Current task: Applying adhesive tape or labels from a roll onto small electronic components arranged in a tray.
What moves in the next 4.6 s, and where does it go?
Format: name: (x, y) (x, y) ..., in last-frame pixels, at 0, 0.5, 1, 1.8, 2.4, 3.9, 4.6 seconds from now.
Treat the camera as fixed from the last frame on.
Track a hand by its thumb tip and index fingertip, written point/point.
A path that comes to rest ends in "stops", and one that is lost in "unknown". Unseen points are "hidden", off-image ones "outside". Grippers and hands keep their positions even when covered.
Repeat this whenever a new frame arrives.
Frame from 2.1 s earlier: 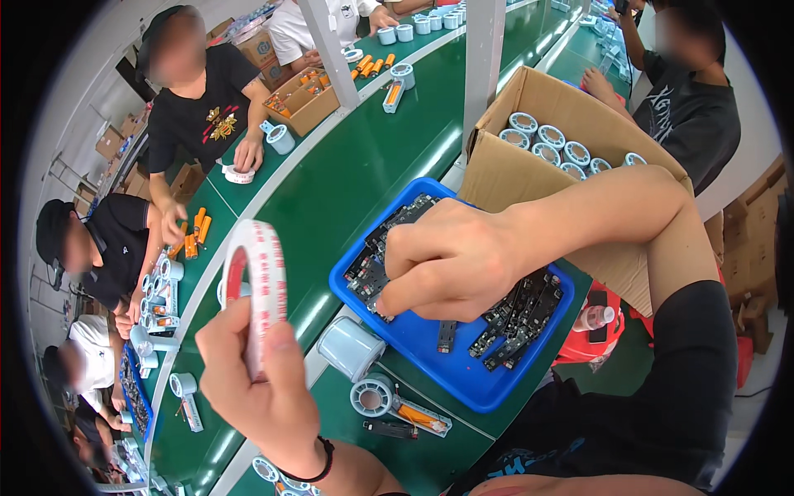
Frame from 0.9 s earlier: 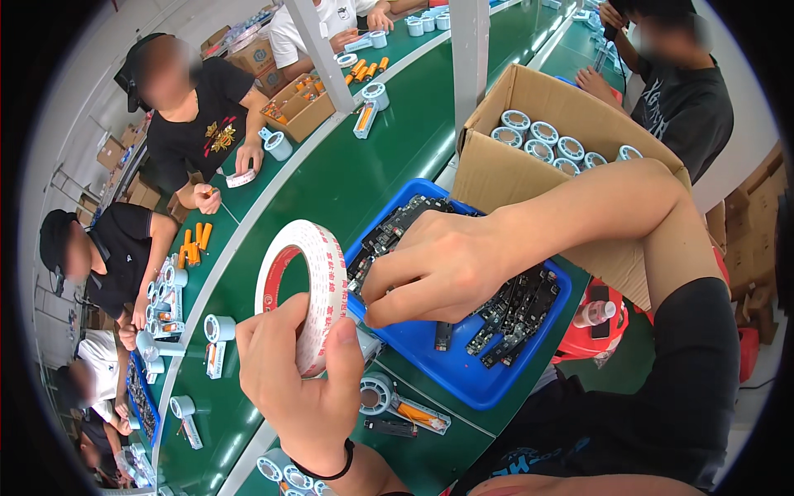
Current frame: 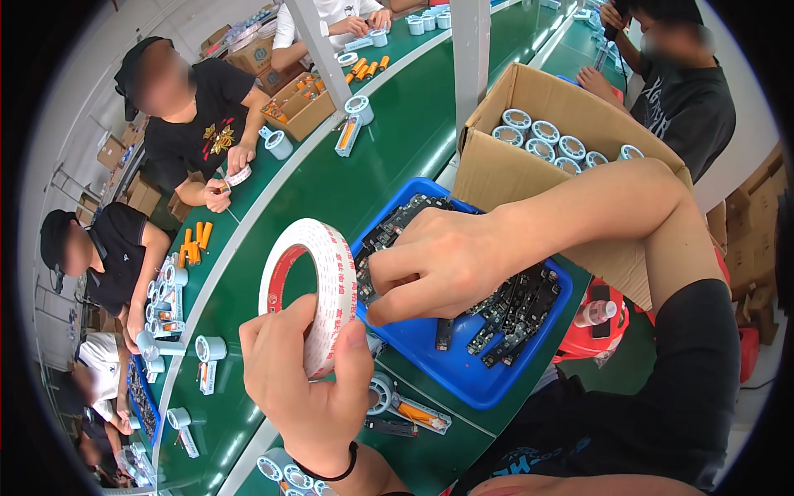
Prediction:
white tape roll with red print: (308, 298) (289, 300) (188, 320) (130, 377) (134, 378) (257, 246) (326, 285)
left hand: (351, 325)/(318, 306) (323, 327)/(292, 309) (193, 349)/(193, 331) (133, 415)/(152, 392) (134, 420)/(144, 383) (285, 256)/(274, 246) (400, 316)/(352, 264)
right hand: (398, 307)/(379, 310) (399, 303)/(378, 306) (363, 263)/(342, 246) (310, 184)/(302, 172) (303, 185)/(297, 161) (386, 272)/(344, 251) (425, 298)/(407, 280)

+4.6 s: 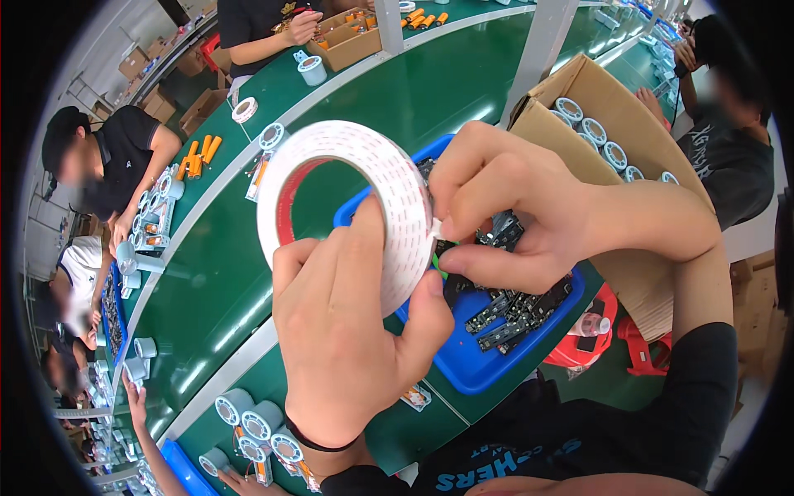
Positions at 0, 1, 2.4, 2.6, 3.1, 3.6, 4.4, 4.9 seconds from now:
white tape roll with red print: (346, 217) (184, 235) (127, 285) (127, 283) (131, 280) (130, 281) (122, 286) (122, 294)
left hand: (426, 276)/(384, 200) (166, 281)/(202, 211) (98, 355)/(87, 298) (98, 356)/(86, 296) (99, 356)/(91, 299) (98, 359)/(88, 291) (96, 374)/(84, 301) (98, 381)/(87, 307)
right hand: (459, 261)/(451, 233) (485, 325)/(502, 336) (454, 300)/(436, 301) (453, 299)/(433, 303) (455, 290)/(430, 294) (456, 290)/(429, 292) (453, 270)/(429, 275) (446, 253)/(424, 264)

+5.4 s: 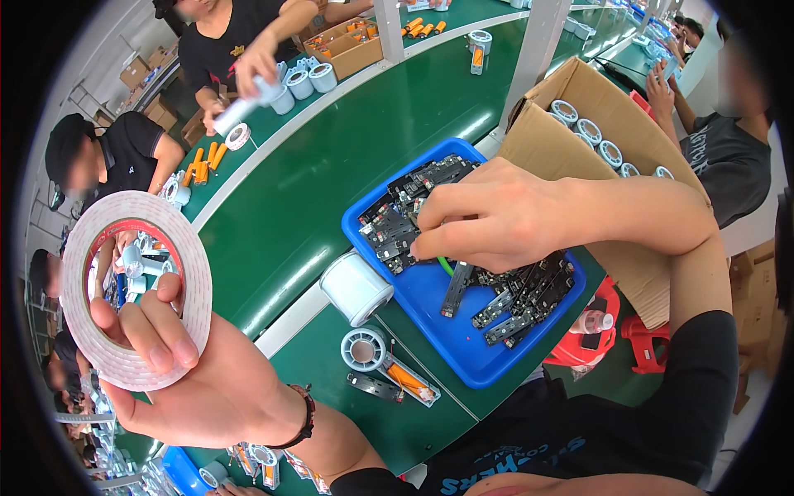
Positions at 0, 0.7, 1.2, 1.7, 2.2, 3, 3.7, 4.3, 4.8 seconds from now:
white tape roll with red print: (136, 290) (100, 403) (104, 401) (99, 397) (152, 229) (273, 178) (281, 182) (237, 195) (107, 284)
small piece of white tape: hidden hidden hidden hidden hidden hidden (339, 227) (403, 390) hidden
left hand: (109, 376)/(101, 297) (128, 475)/(85, 415) (128, 466)/(90, 417) (126, 465)/(85, 412) (148, 256)/(174, 227) (302, 223)/(283, 187) (323, 233)/(306, 171) (243, 257)/(233, 196) (116, 338)/(117, 271)
right hand: (443, 243)/(430, 248) (320, 182)/(311, 171) (272, 198)/(268, 187) (262, 207)/(259, 186) (308, 202)/(301, 201) (364, 232)/(328, 198) (356, 249)/(359, 220) (407, 358)/(407, 343) (356, 130)/(352, 114)

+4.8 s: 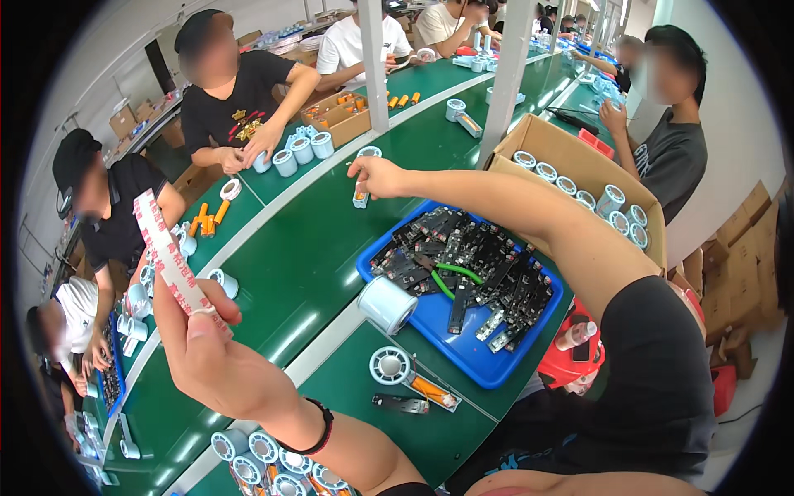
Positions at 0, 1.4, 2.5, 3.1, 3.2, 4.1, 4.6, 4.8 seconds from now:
white tape roll with red print: (180, 267) (194, 247) (131, 366) (133, 365) (133, 366) (164, 278) (349, 203) (353, 206)
left hand: (185, 316)/(186, 262) (194, 275)/(209, 253) (133, 408)/(118, 364) (133, 410)/(119, 362) (132, 412)/(118, 362) (154, 308)/(178, 282) (380, 231)/(348, 198) (394, 236)/(355, 202)
right hand: (357, 191)/(352, 178) (264, 196)/(255, 181) (248, 301)/(232, 291) (250, 317)/(241, 312) (247, 321)/(239, 316) (246, 308)/(241, 305) (417, 251)/(412, 243) (424, 251)/(416, 227)

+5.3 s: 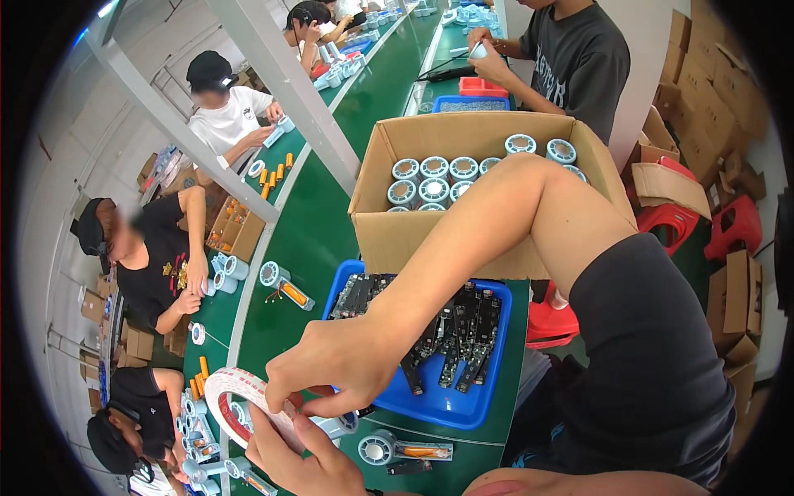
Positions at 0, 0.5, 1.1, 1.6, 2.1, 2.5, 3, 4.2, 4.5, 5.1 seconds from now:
white tape roll with red print: (252, 412) (272, 411) outside outside outside (192, 491) (202, 433) outside outside (250, 404)
left hand: (297, 413)/(256, 404) (311, 428)/(277, 405) outside outside outside outside/(193, 488) outside outside outside (268, 397)/(246, 380)
right hand: (314, 419)/(284, 407) (332, 433)/(332, 422) (287, 333)/(271, 324) (260, 404)/(247, 395) (257, 406)/(244, 397) (204, 475)/(186, 487) (218, 473)/(210, 483) (277, 403)/(261, 397) (267, 408)/(257, 402) (293, 347)/(286, 352)

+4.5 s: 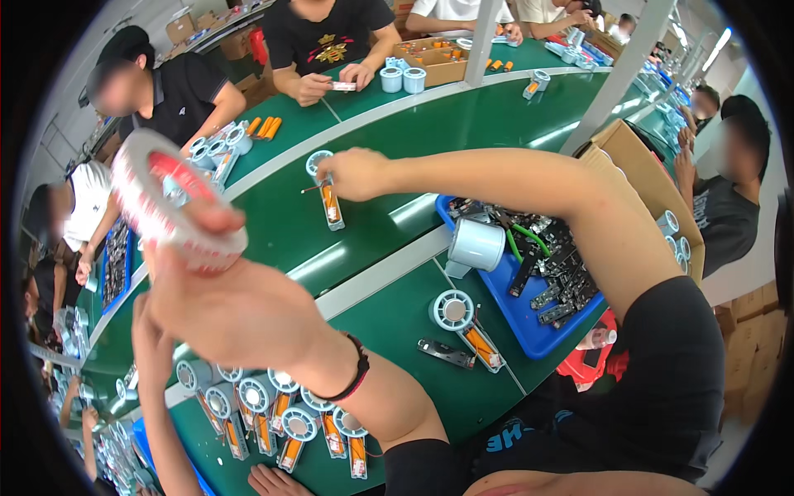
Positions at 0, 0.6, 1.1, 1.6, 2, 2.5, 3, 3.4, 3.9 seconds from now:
white tape roll with red print: (177, 202) (475, 145) (550, 152) (519, 144) (528, 156) (500, 141) (458, 128) (398, 104) (242, 147)
small piece of white tape: hidden hidden hidden hidden (572, 186) (616, 282) (536, 153) hidden hidden
left hand: (157, 261)/(181, 213) (531, 156)/(503, 126) (572, 199)/(560, 141) (554, 186)/(539, 133) (556, 196)/(543, 147) (501, 165)/(475, 137) (455, 152)/(427, 122) (376, 138)/(380, 128) (177, 205)/(246, 205)
right hand: (332, 193)/(325, 180) (520, 158)/(514, 154) (572, 205)/(583, 167) (569, 200)/(566, 155) (574, 198)/(590, 184) (615, 284)/(636, 267) (522, 165)/(523, 142) (476, 105)/(475, 94) (372, 149)/(370, 135)

